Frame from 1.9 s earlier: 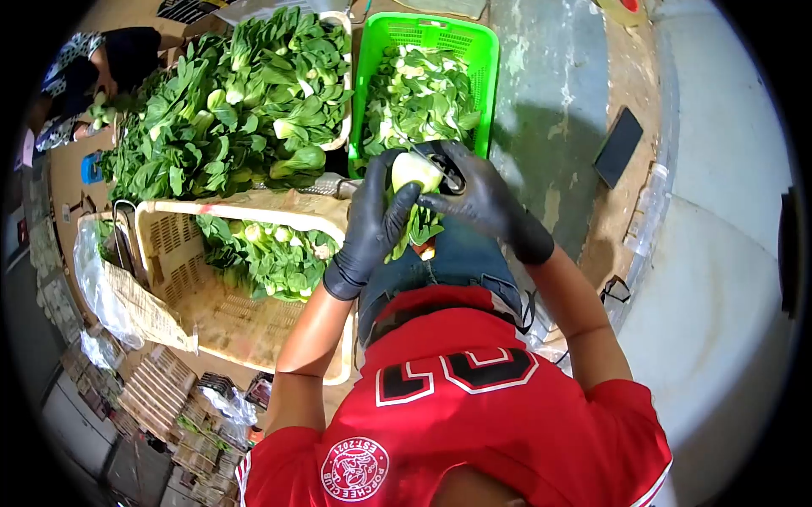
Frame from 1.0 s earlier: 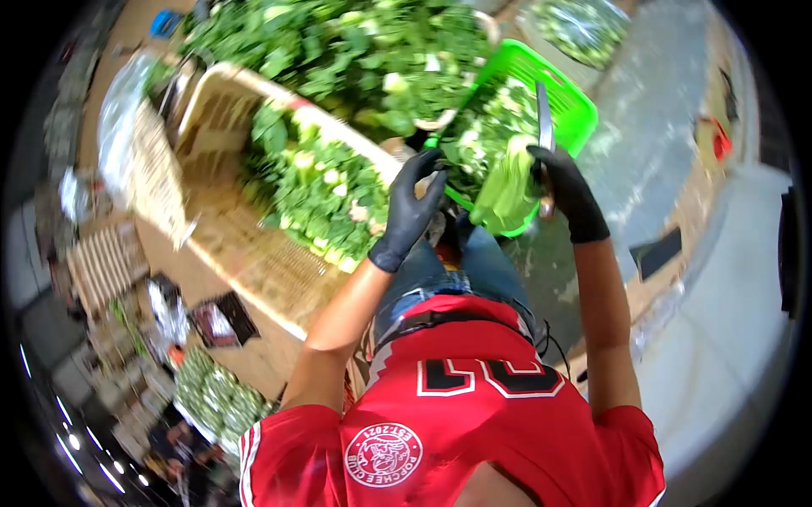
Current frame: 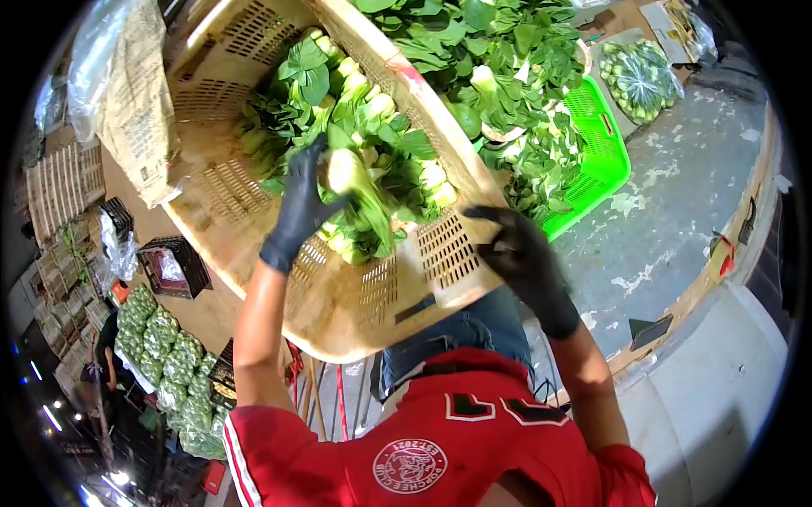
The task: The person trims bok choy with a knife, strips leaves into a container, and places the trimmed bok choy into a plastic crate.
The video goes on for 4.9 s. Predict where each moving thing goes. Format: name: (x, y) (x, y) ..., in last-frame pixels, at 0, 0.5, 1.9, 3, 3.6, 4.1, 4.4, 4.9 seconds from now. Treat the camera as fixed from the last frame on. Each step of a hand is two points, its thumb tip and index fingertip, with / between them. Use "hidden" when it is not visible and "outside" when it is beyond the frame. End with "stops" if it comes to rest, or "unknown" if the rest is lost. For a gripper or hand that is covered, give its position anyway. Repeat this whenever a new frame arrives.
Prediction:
knife with wooden handle: (488, 241) (624, 302) (655, 287) (539, 12) (633, 191) (647, 267) (656, 297) (650, 283)
bok choy head: (358, 190) (577, 328) (597, 322) hidden hidden hidden hidden hidden
bok choy head: hidden hidden hidden (350, 200) (383, 205) (601, 323) (614, 331) (606, 330)
left hand: (351, 194)/(323, 137) (590, 339)/(594, 276) (621, 328)/(624, 280) (363, 202)/(353, 189) (393, 206)/(366, 179) (616, 324)/(609, 274) (626, 332)/(623, 287) (621, 336)/(617, 285)
right hand: (475, 252)/(481, 211) (608, 337)/(628, 305) (634, 310)/(637, 293) outside (539, 248)/(536, 244) (612, 305)/(616, 279) (632, 319)/(632, 302) (639, 306)/(645, 294)

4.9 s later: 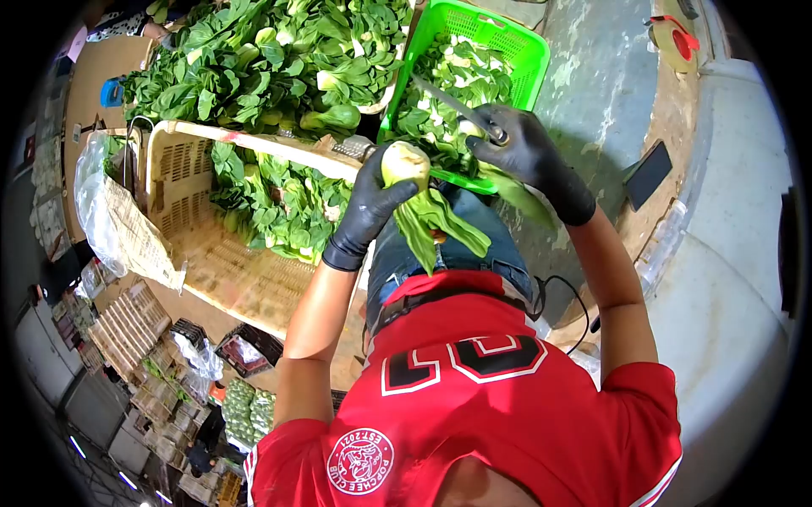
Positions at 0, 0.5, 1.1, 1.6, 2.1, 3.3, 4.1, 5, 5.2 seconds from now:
knife with wooden handle: (462, 110) (460, 150) (469, 141) (444, 170) (316, 199) (349, 85) (408, 134) (408, 160) (349, 207)
bok choy head: (416, 193) (425, 210) hidden hidden hidden hidden hidden hidden hidden
bok choy head: hidden hidden hidden (293, 188) (298, 194) (321, 144) hidden hidden hidden
bok choy head: hidden hidden hidden hidden hidden hidden (249, 179) (239, 216) (257, 232)
left hand: (420, 186)/(407, 145) (432, 209)/(419, 162) (158, 185)/(161, 181) (299, 186)/(289, 187) (309, 211)/(286, 181) (302, 146)/(310, 128) (254, 182)/(243, 181) (252, 221)/(227, 214) (260, 237)/(238, 216)
right hand: (473, 141)/(476, 124) (469, 172)/(479, 170) (465, 158)/(472, 173) (440, 185)/(446, 195) (332, 187)/(338, 177) (343, 115)/(338, 101) (398, 148)/(406, 156) (401, 183)/(402, 188) (354, 221)/(359, 210)

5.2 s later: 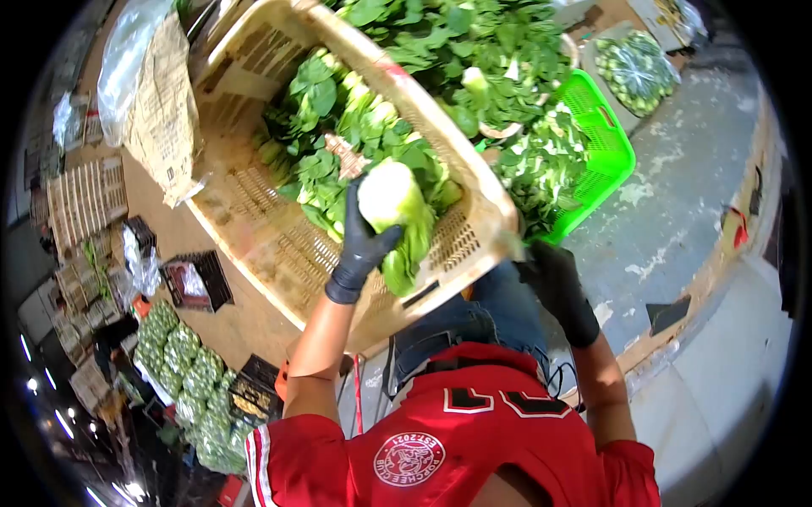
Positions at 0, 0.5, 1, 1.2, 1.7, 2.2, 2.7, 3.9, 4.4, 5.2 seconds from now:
knife with wooden handle: (518, 250) (595, 309) (624, 317) (611, 272) (643, 249) (618, 213) (580, 196) (567, 265) (656, 244) (621, 198)
bok choy head: (396, 213) (591, 281) (629, 295) (625, 310) (609, 284) outside hidden hidden hidden hidden
bok choy head: hidden hidden hidden hidden hidden hidden (296, 110) (572, 237) (637, 272) outside
left hand: (406, 224)/(368, 174) (583, 313)/(595, 263) (614, 321)/(636, 284) (613, 331)/(639, 285) (625, 297)/(624, 261) outside (307, 116)/(297, 104) (566, 271)/(563, 214) (642, 298)/(631, 233) outside
right hand: (517, 267)/(526, 259) (602, 318)/(615, 316) (626, 325)/(633, 325) (607, 283)/(607, 287) (627, 287)/(630, 261) (609, 224)/(612, 228) (569, 211)/(575, 203) (586, 276)/(598, 270) (631, 271)/(637, 252) (608, 219)/(607, 206)

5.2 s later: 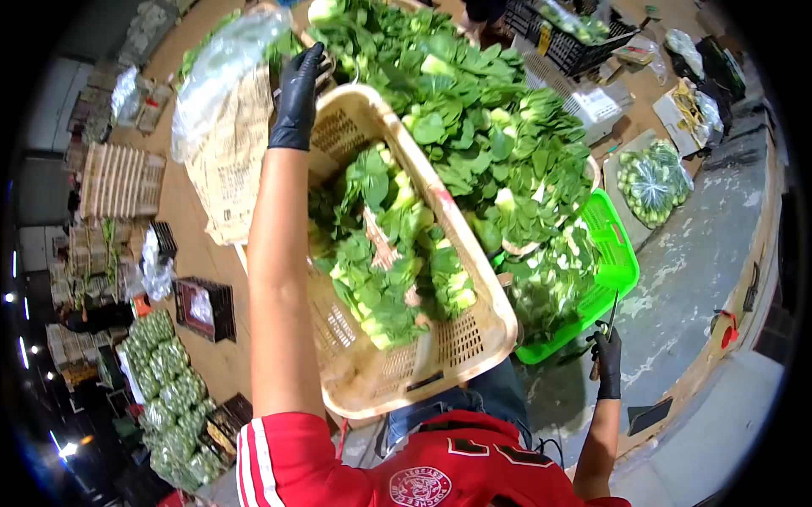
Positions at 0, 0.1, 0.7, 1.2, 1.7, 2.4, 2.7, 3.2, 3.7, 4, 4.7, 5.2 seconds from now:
knife with wooden handle: (612, 317) (601, 315) (564, 333) (529, 317) (573, 387) (632, 372) (631, 369) (642, 345) (627, 309) (618, 328) (580, 345) (549, 313)
bok choy head: hidden hidden (371, 167) (437, 295) (569, 374) (607, 396) (600, 410) (599, 373) (555, 332) (530, 299) hidden hidden
bok choy head: hidden hidden hidden hidden hidden hidden hidden hidden hidden hidden (359, 176) (379, 222)
left hand: (314, 54)/(323, 53) (321, 115)/(323, 110) (383, 162)/(387, 152) (456, 303)/(434, 249) (571, 392)/(577, 348) (609, 408)/(616, 365) (607, 395)/(613, 379) (605, 347)/(608, 343) (567, 308)/(573, 307) (535, 262)/(552, 263) (355, 186)/(347, 172) (387, 234)/(375, 205)
right hand: (597, 334)/(599, 324) (589, 330)/(594, 317) (553, 345)/(558, 336) (517, 336)/(524, 305) (586, 390)/(593, 390) (611, 397)/(622, 375) (614, 396)/(614, 379) (626, 361)/(628, 370) (616, 334)/(613, 338) (615, 337)/(619, 347) (571, 354)/(570, 360) (544, 323)/(544, 332)

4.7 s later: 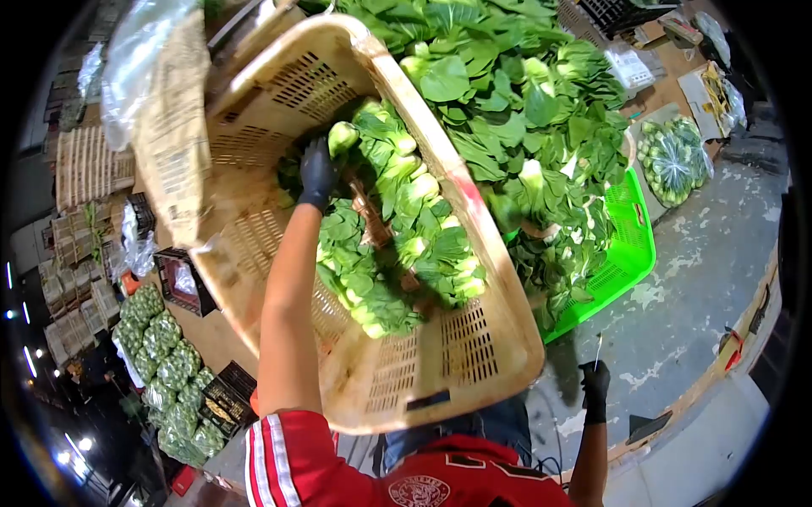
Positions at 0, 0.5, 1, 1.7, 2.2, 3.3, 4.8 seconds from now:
knife with wooden handle: (598, 355) (578, 337) (589, 426) (646, 417) (661, 411) (613, 368) (631, 319)
bok choy head: (340, 139) (368, 216) (598, 407) (631, 426) (635, 420) (580, 422) hidden
left hand: (335, 153)/(324, 134) (380, 231)/(362, 191) (581, 427)/(603, 399) (618, 447)/(643, 402) (645, 431)/(650, 386) (599, 419)/(602, 380) (459, 298)/(500, 291)
right hand: (587, 365)/(585, 370) (571, 348)/(569, 358) (600, 426)/(607, 424) (622, 447)/(641, 413) (639, 430)/(659, 404) (605, 373)/(603, 371) (585, 346)/(585, 335)

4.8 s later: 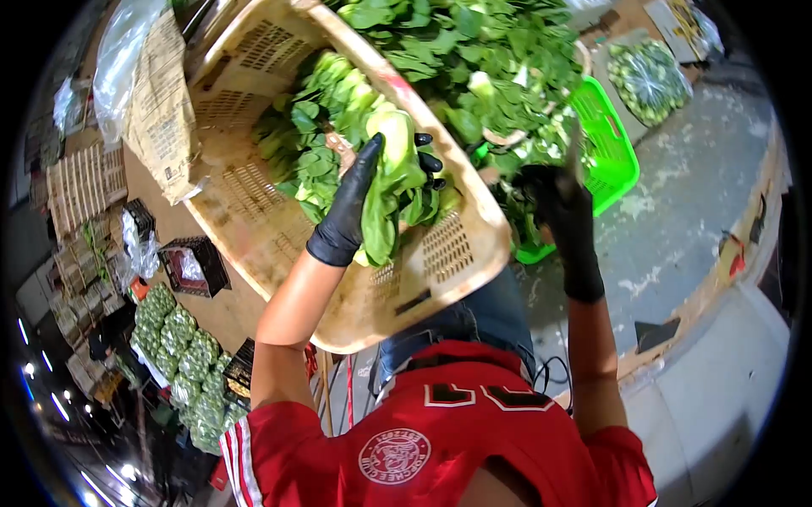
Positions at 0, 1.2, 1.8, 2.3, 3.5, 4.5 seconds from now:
knife with wooden handle: (572, 158) (631, 220) (579, 228) (556, 233) (618, 272) (572, 222)
bok choy head: (391, 171) (504, 103) hidden hidden hidden hidden
bok choy head: hidden hidden (275, 112) (297, 115) (584, 298) hidden
left hand: (376, 137)/(422, 139) (469, 72)/(482, 69) (278, 108)/(272, 106) (306, 124)/(278, 111) (584, 323)/(602, 268) (371, 100)/(354, 81)
right hand: (531, 190)/(530, 183) (615, 232)/(615, 224) (566, 236)/(568, 237) (544, 242)/(542, 250) (606, 293)/(615, 259) (561, 241)/(568, 227)

